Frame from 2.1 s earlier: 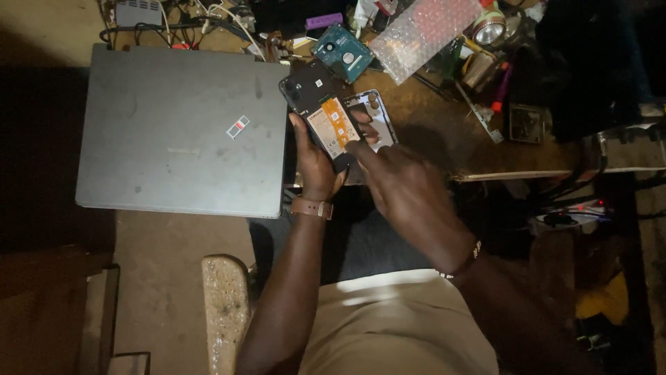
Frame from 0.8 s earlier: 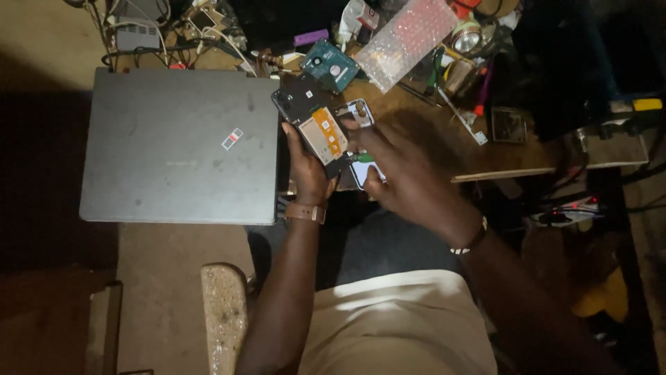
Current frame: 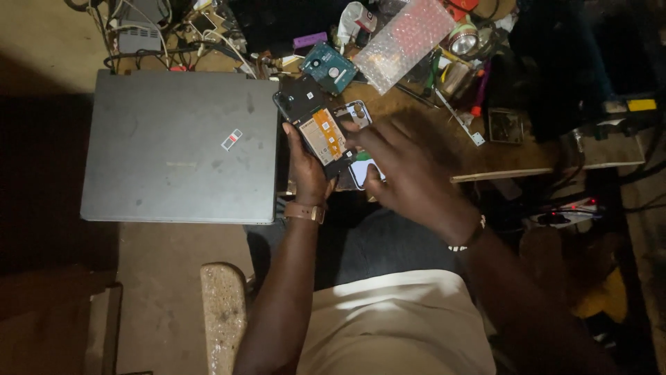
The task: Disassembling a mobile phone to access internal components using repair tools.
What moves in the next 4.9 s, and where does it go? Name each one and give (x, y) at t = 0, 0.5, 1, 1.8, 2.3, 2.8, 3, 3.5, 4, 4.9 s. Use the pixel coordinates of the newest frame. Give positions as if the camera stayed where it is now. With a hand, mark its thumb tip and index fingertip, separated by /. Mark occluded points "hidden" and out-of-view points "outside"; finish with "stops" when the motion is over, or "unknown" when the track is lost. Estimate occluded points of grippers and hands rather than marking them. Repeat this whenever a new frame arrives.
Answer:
opened black phone with exposed battery: (314, 126) (316, 125) (317, 126) (335, 132) (334, 130) (332, 130) (332, 130) (331, 131) (324, 127) (330, 126)
small green screwdriver: (362, 156) (368, 156) (386, 148) (412, 138) (411, 151) (397, 156) (398, 157) (395, 163) (391, 160) (384, 156)
left hand: (281, 126)/(330, 111) (282, 127)/(340, 118) (283, 127)/(342, 121) (295, 124)/(360, 120) (294, 122)/(360, 121) (290, 124)/(356, 119) (284, 124)/(322, 114) (287, 125)/(350, 119) (288, 119)/(344, 114) (291, 118)/(352, 116)
right hand: (363, 166)/(345, 144) (356, 163)/(346, 145) (362, 163)/(359, 146) (402, 132)/(406, 114) (404, 145)/(401, 125) (395, 148)/(390, 130) (393, 148)/(389, 127) (387, 159)/(383, 138) (365, 154)/(349, 138) (375, 162)/(366, 135)

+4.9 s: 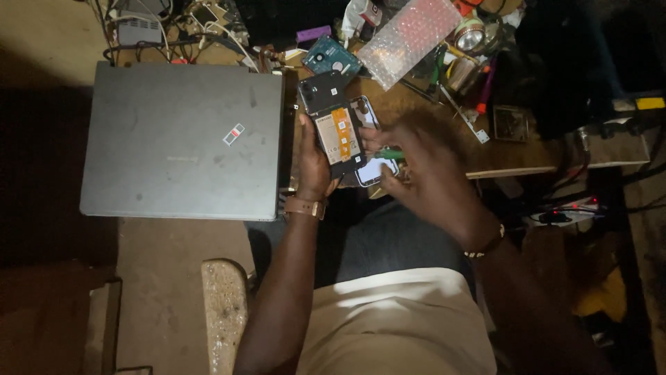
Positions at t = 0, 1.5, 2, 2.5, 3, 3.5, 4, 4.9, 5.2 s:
small green screwdriver: (389, 154) (396, 160) (392, 155) (401, 156) (426, 157) (405, 160) (407, 157) (413, 145) (425, 150)
left hand: (294, 115)/(356, 113) (298, 118)/(315, 102) (288, 112)/(348, 108) (294, 119)/(360, 122) (294, 120)/(360, 122) (292, 119)/(360, 122) (293, 120)/(361, 123) (308, 119)/(369, 125) (300, 118)/(367, 124)
right hand: (380, 160)/(371, 134) (379, 152)/(367, 130) (386, 164)/(372, 139) (389, 160)/(392, 140) (415, 148)/(410, 129) (394, 154)/(395, 141) (399, 153)/(395, 134) (412, 141)/(406, 130) (418, 149)/(416, 140)

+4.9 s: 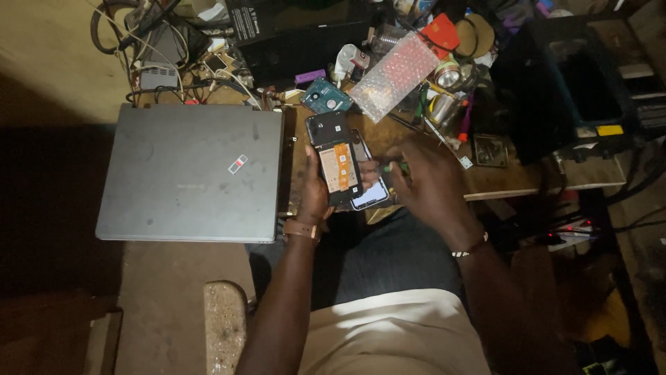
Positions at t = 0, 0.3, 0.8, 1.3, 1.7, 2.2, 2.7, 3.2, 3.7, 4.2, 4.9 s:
opened black phone with exposed battery: (335, 158) (332, 156) (326, 154) (326, 154) (324, 155) (322, 152) stops
small green screwdriver: (395, 168) (405, 171) (370, 190) (363, 194) (349, 195) hidden hidden hidden (344, 192) (352, 192) (353, 189)
left hand: (304, 147)/(360, 152) (297, 147)/(357, 151) (289, 151)/(340, 141) (288, 148)/(338, 141) (286, 149)/(344, 140) (290, 143)/(306, 128) (290, 145)/(333, 137) (290, 146)/(329, 134) (289, 145)/(317, 134) (288, 147)/(336, 139) (292, 143)/(326, 134)
right hand: (395, 164)/(389, 155) (398, 171)/(397, 162) (363, 187)/(361, 175) (355, 195)/(348, 176) (350, 200)/(344, 184) (338, 200)/(315, 183) (344, 195)/(331, 184) (343, 198)/(325, 187) (345, 203)/(328, 177) (343, 198)/(334, 177) (350, 201)/(338, 174)

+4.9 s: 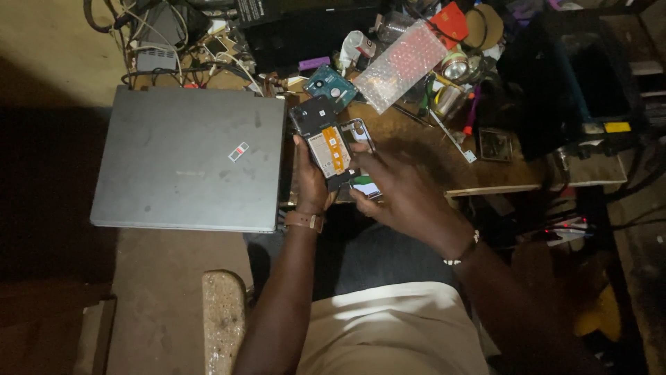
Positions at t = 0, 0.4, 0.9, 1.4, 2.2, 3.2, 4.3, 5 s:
small green screwdriver: (361, 180) (363, 180) (372, 183) (417, 160) (390, 180) (378, 184) hidden (372, 179)
left hand: (297, 131)/(332, 123) (294, 138)/(342, 129) (293, 136)/(344, 129) (292, 137)/(354, 135) (297, 132)/(358, 133) (299, 135)/(337, 126) (293, 132)/(330, 126) (295, 131)/(346, 130)
right hand: (357, 192)/(346, 164) (360, 184)/(344, 164) (364, 184)/(356, 167) (407, 158)/(409, 136) (384, 175)/(376, 150) (371, 185)/(364, 165) (363, 197)/(337, 176) (362, 187)/(359, 160)

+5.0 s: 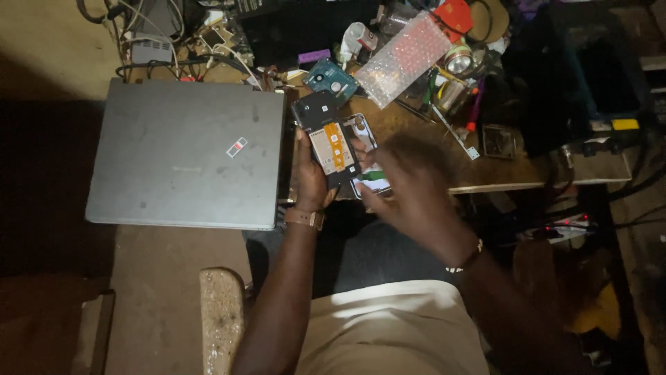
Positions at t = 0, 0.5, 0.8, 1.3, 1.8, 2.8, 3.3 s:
small green screwdriver: (374, 176) (374, 173) (373, 174) (371, 176) (371, 177) (382, 176) (416, 156)
left hand: (294, 125)/(347, 125) (296, 127)/(330, 120) (292, 124)/(325, 120) (292, 124)/(342, 122) (297, 131)/(342, 127) (294, 131)/(351, 132) (295, 132)/(363, 133)
right hand: (363, 184)/(360, 156) (366, 182)/(361, 158) (371, 178)/(357, 155) (371, 189)/(358, 160) (366, 185)/(360, 164) (379, 176)/(374, 155) (411, 157)/(409, 137)

